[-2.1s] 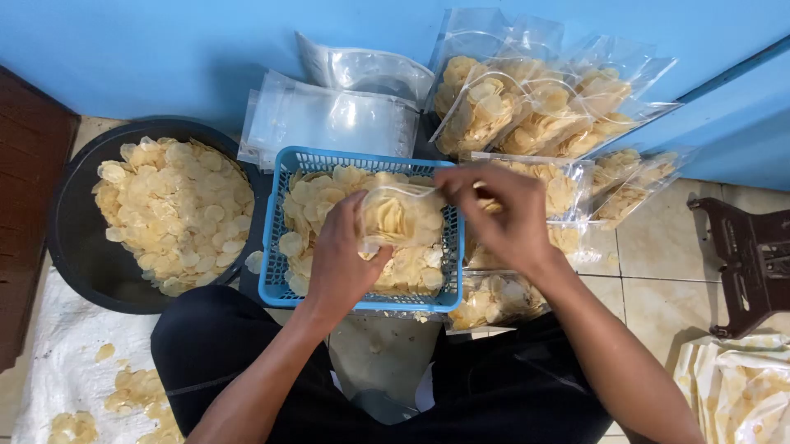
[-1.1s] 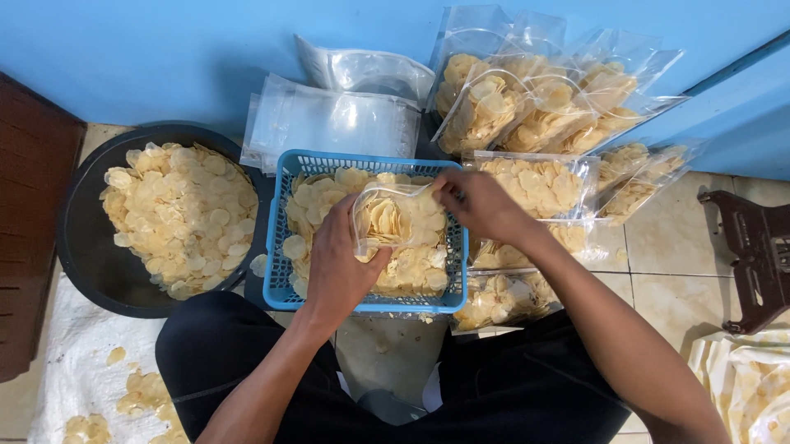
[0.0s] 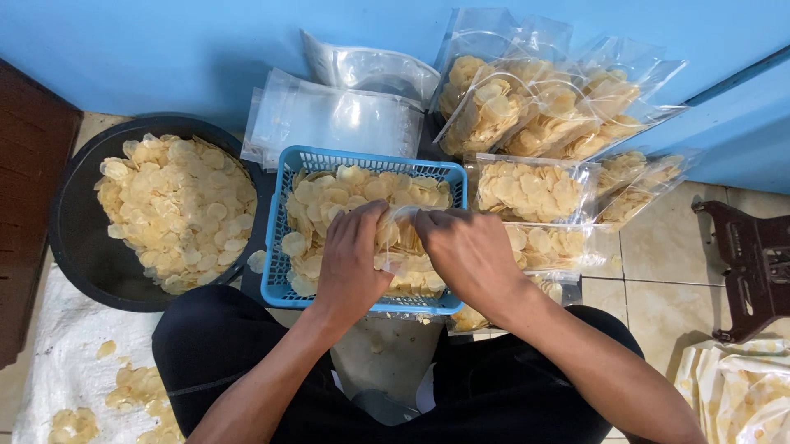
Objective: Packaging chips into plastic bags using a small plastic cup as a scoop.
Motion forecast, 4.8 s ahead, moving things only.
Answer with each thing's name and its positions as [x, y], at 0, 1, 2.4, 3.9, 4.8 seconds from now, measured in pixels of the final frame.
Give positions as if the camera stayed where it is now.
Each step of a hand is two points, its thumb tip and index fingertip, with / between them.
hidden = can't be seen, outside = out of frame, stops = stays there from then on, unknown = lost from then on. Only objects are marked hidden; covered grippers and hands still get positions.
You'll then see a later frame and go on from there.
clear plastic pouch full of chips: [397, 237] [383, 215] [384, 223] stops
left hand: [394, 258]/[386, 205] [387, 235]/[362, 186] [389, 248]/[370, 192] stops
right hand: [440, 235]/[441, 250] [420, 228]/[418, 230] [405, 208]/[396, 207] [396, 227]/[388, 231] [407, 223]/[398, 235]

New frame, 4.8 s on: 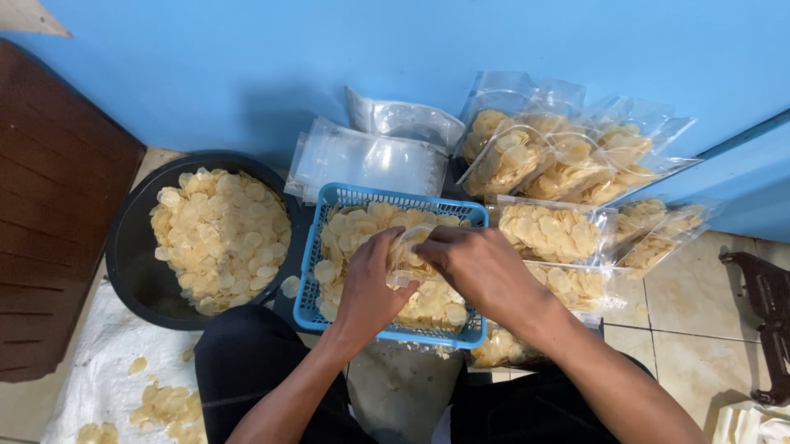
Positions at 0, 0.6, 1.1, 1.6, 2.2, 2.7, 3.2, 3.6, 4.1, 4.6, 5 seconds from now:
clear plastic pouch full of chips: [410, 254] [415, 258] [410, 262] [402, 241] [400, 242] [401, 241] [403, 243] [403, 245] [409, 248] [412, 251] [408, 255]
small pinch of yellow chips: hidden hidden hidden hidden hidden hidden hidden hidden [469, 216] [428, 239] hidden
left hand: [418, 281]/[404, 229] [419, 278]/[408, 229] [416, 283]/[403, 228] [415, 263]/[386, 216] [415, 267]/[385, 218] [416, 267]/[385, 218] [419, 269]/[389, 220] [419, 270]/[388, 221] [420, 275]/[392, 226] [421, 272]/[395, 223] [416, 273]/[398, 228]
right hand: [433, 255]/[424, 265] [437, 261]/[431, 273] [430, 258]/[408, 259] [471, 237]/[463, 234] [468, 234]/[460, 234] [461, 239]/[460, 238] [459, 249]/[459, 250] [452, 252]/[452, 248] [477, 224]/[471, 210] [443, 238]/[436, 244] [421, 255]/[423, 263]

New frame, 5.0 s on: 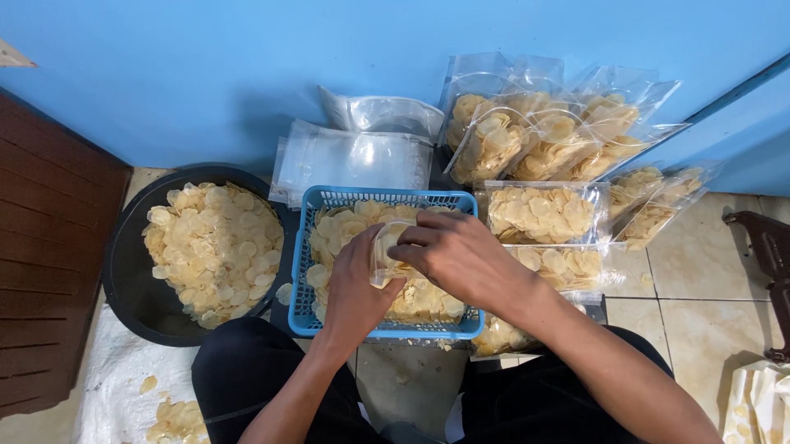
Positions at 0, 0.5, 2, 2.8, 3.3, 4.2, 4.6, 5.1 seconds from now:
clear plastic pouch full of chips: [394, 252] [394, 253] [397, 249] [402, 249] [496, 346] [566, 315] stops
left hand: [403, 269]/[381, 226] [405, 270]/[382, 224] [402, 267]/[377, 216] [405, 270]/[372, 217] [445, 368]/[455, 305] [514, 364]/[528, 319] [528, 355]/[528, 318] [530, 364]/[541, 328]
right hand: [402, 252]/[405, 260] [406, 252]/[412, 261] [460, 221]/[417, 221] [406, 268]/[395, 211] [468, 349]/[469, 311] [602, 310]/[591, 303] [592, 302]/[608, 315] [614, 312]/[639, 312]

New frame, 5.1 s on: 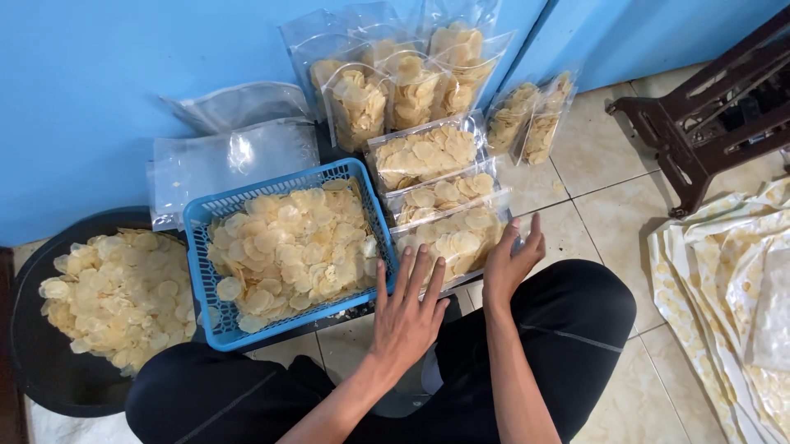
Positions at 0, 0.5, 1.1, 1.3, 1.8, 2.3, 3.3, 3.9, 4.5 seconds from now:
clear plastic zip pouch: [236, 164] [236, 164] [236, 164] [236, 164] [238, 154] [293, 163] [283, 153] [255, 162] [269, 169]
left hand: [449, 296]/[445, 261] [442, 304]/[425, 260] [139, 199]/[112, 187] [101, 219]/[81, 212] [106, 219]/[85, 214] [311, 196]/[282, 186] [292, 218]/[254, 209] [224, 220]/[218, 219] [291, 233]/[288, 232]
right hand: [513, 223]/[536, 216] [472, 221]/[503, 191] [295, 158]/[299, 151] [277, 142]/[309, 139] [265, 123]/[281, 135] [309, 200]/[311, 194] [291, 224]/[283, 221] [308, 292]/[277, 265] [316, 223]/[294, 175]

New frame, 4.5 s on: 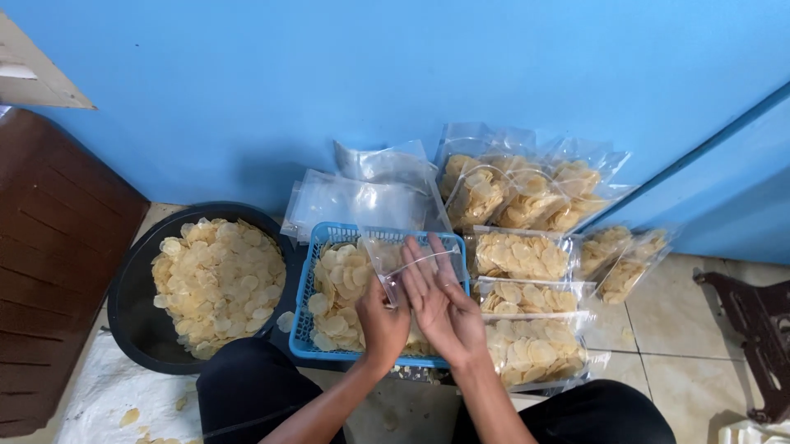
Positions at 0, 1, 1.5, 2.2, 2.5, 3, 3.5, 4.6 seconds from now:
clear plastic zip pouch: [405, 222] [402, 225] [427, 251] [432, 262] [425, 257] [413, 271] [396, 255] [343, 243]
left hand: [401, 279]/[398, 276] [421, 298]/[418, 299] [434, 322]/[429, 335] [432, 346]/[436, 346] [453, 339]/[449, 315] [407, 296]/[413, 232] [404, 265]/[375, 206] [370, 265]/[322, 190]
right hand: [439, 279]/[431, 235] [415, 202]/[396, 182] [425, 207]/[400, 188] [417, 211]/[408, 183] [409, 201]/[393, 186] [394, 241]/[376, 231] [434, 255]/[413, 241] [429, 295]/[412, 277]

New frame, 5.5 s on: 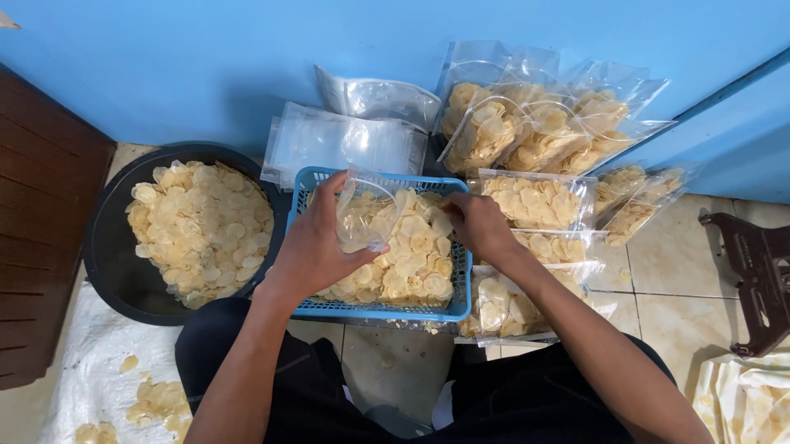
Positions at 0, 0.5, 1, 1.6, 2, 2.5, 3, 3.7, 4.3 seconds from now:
clear plastic zip pouch: [367, 215] [372, 215] [376, 215] [377, 216] [381, 219] [389, 218] [392, 214] [385, 214] [398, 222]
left hand: [382, 248]/[349, 168] [385, 247]/[354, 167] [387, 250]/[359, 170] [386, 249]/[359, 169] [389, 255]/[364, 171] [394, 248]/[373, 173] [394, 245]/[371, 170] [392, 246]/[368, 171] [397, 252]/[381, 178]
right hand: [451, 211]/[442, 207] [442, 250]/[452, 234] [460, 234]/[444, 217] [448, 251]/[451, 246] [455, 207]/[452, 197] [451, 195]/[436, 182] [434, 225]/[427, 220] [426, 243]/[416, 227] [445, 207]/[438, 177]

